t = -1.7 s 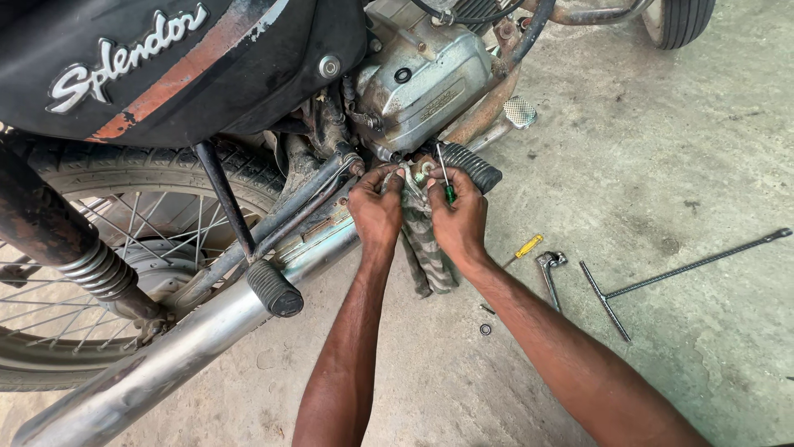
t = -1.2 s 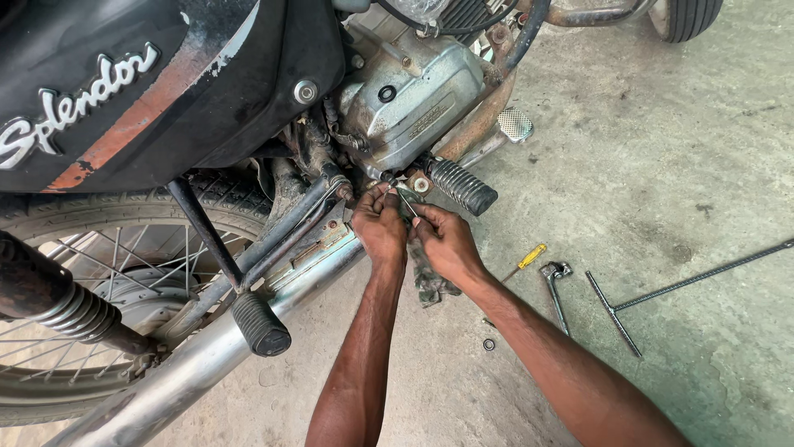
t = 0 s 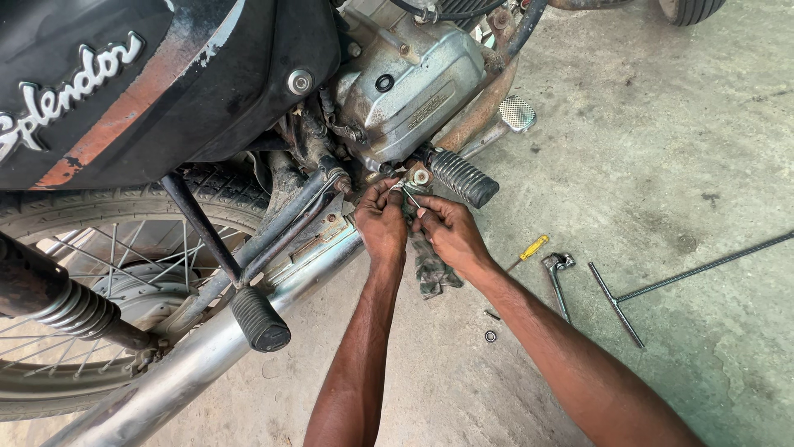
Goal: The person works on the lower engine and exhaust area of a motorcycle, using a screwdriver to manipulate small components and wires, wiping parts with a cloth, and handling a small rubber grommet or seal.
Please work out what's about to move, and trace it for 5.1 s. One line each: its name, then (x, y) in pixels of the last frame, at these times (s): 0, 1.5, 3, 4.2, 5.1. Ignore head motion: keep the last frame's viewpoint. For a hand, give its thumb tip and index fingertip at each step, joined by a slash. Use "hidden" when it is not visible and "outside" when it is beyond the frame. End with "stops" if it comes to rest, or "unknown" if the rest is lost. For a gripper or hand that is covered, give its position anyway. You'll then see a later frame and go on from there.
green-handled screwdriver: (417, 205) (411, 249) hidden hidden hidden
green striped cloth rag: (428, 261) (406, 258) (434, 280) (419, 270) (419, 255)
left hand: (397, 191)/(398, 180) (379, 212)/(390, 219) (401, 189)/(397, 189) (396, 190)/(399, 187) (390, 200)/(394, 201)
right hand: (418, 215)/(408, 204) (415, 257)/(404, 223) (425, 210)/(417, 182) (416, 191)/(405, 166) (409, 180)/(408, 178)

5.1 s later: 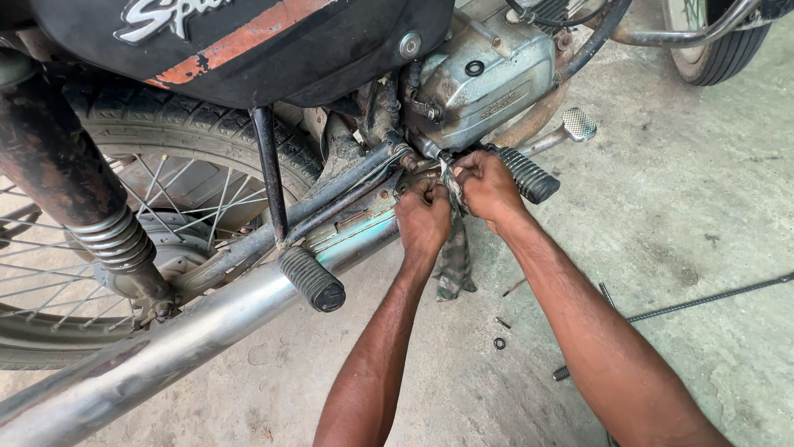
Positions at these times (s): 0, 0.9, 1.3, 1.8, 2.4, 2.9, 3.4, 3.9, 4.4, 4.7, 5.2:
green-handled screwdriver: hidden (450, 184) hidden hidden hidden (470, 184) hidden hidden hidden (493, 242) (529, 356)
green striped cloth rag: (454, 242) (463, 255) (440, 184) (458, 254) (465, 263) (479, 258) (468, 260) (491, 190) (449, 266) (469, 265) (447, 278)
left hand: (438, 182)/(438, 186) (438, 182)/(437, 176) (456, 185)/(445, 167) (437, 203)/(434, 176) (460, 214)/(456, 189) (454, 212)/(448, 187) (462, 218)/(450, 193) (511, 209)/(497, 184) (441, 237)/(435, 230) (440, 225)/(436, 231) (466, 209)/(460, 212)
right hand: (454, 168)/(453, 167) (450, 180)/(446, 172) (449, 176)/(449, 172) (471, 181)/(456, 148) (468, 175)/(462, 166) (461, 195)/(465, 171) (452, 195)/(448, 180) (486, 174)/(459, 176) (460, 186)/(455, 164) (493, 254)/(489, 249) (496, 252)/(504, 212)

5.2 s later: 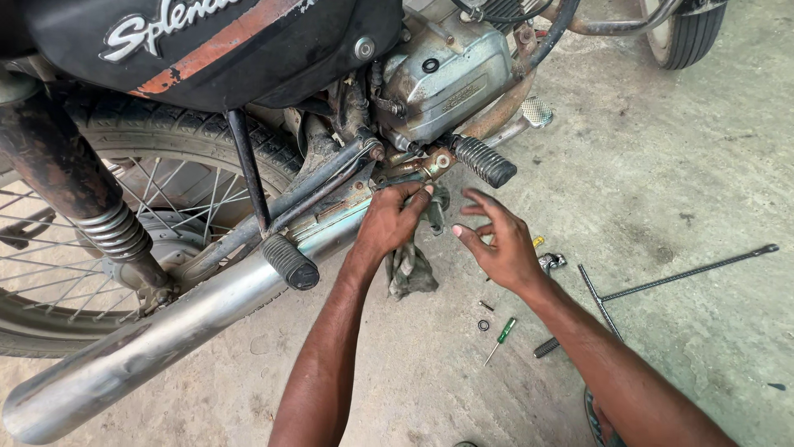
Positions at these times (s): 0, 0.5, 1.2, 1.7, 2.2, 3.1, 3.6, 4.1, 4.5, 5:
green striped cloth rag: (411, 255) (449, 219) (429, 144) (434, 216) (422, 140) (420, 164) (431, 179) (422, 175) (418, 212) (447, 257)
left hand: (426, 190)/(425, 195) (426, 193)/(430, 210) (380, 181)/(356, 163) (350, 193)/(346, 186) (350, 197)/(348, 190) (352, 206)/(352, 196) (354, 203)/(354, 198) (355, 203)/(354, 196) (382, 205)/(364, 170) (441, 237)/(449, 234)
right hand: (458, 231)/(468, 196) (474, 210)/(449, 202) (419, 153)/(426, 151) (433, 163)/(432, 164) (418, 148)/(422, 146) (419, 155)/(423, 156) (434, 159)/(433, 159) (425, 154)/(424, 161) (429, 182)/(413, 180) (494, 197)/(505, 202)

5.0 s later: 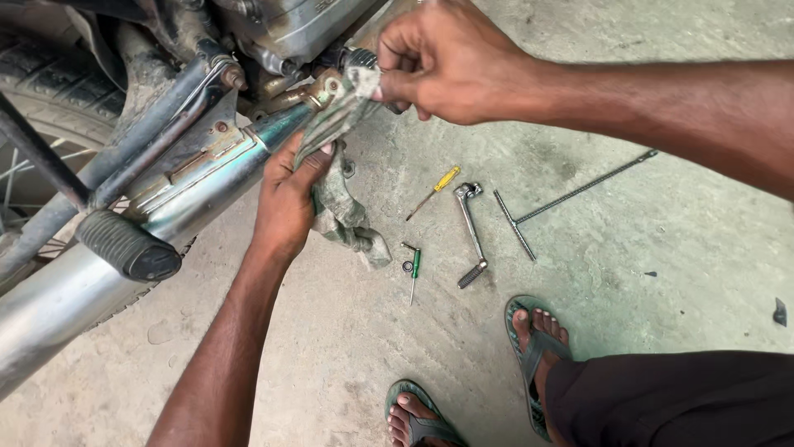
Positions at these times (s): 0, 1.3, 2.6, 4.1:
green striped cloth rag: (335, 174) (362, 190) (305, 230) (253, 188)
black rubber seal ring: outside outside (318, 148) (307, 149)
left hand: (326, 151)/(336, 146) (359, 208)/(345, 214) (320, 242)/(326, 217) (305, 231)/(274, 214)
right hand: (378, 86)/(392, 91) outside (342, 166)/(313, 160) (328, 165)/(303, 158)

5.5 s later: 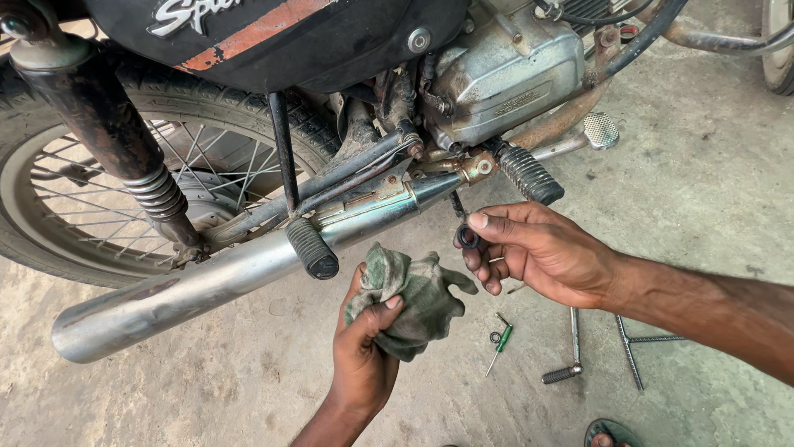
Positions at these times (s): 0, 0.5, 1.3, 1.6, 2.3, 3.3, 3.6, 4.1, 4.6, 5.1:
green striped cloth rag: (409, 300) (421, 306) (444, 327) (438, 323) (461, 333) stops
black rubber seal ring: (468, 236) (465, 264) (491, 279) (501, 284) (501, 223) (527, 197) (457, 266) (463, 184) (472, 186) (480, 219)
left hand: (393, 304)/(395, 267) (393, 287)/(416, 277) (450, 323)/(450, 308) (444, 313)/(441, 302) (419, 266)/(401, 229) (598, 439)/(615, 416) (507, 373)/(518, 359) (495, 382)/(501, 367) (514, 385)/(514, 366) (451, 252)/(444, 232)
right hand: (483, 218)/(471, 246) (483, 273)/(456, 255) outside (502, 299)/(495, 282) (508, 245)/(497, 200) (525, 215)/(513, 176) (460, 275)/(442, 246) (454, 195)/(464, 170) (465, 200)/(485, 168) (474, 236)/(495, 198)

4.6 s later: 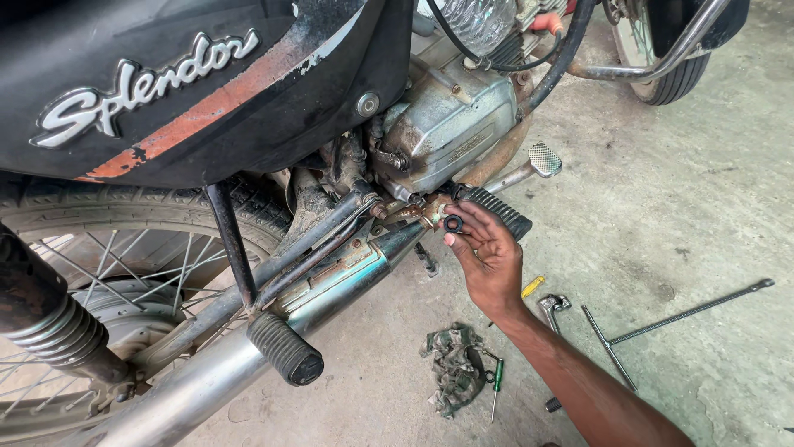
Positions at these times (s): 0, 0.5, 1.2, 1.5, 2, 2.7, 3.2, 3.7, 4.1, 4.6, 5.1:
black rubber seal ring: (453, 223) (478, 261) (447, 286) (425, 295) (462, 281) (472, 288) (466, 290) (464, 295) (466, 296) (471, 299) (474, 313)
left hand: (554, 430)/(545, 406) (456, 302)/(441, 280) (438, 300)/(435, 294) (429, 302)/(424, 301) (453, 288)/(465, 285) (461, 291)/(478, 296) (450, 287)/(472, 305) (451, 293)/(469, 307) (451, 297)/(469, 305) (462, 302)/(474, 308) (464, 312)/(474, 316)
right hand: (449, 239)/(461, 203) (475, 279)/(489, 237) (452, 297)/(442, 270) (467, 312)/(441, 273) (547, 205)/(539, 192) (635, 140)/(630, 133) (628, 124)/(624, 118) (633, 120)/(628, 113) (633, 123)/(626, 115) (633, 123)/(625, 116) (620, 132)/(620, 125)

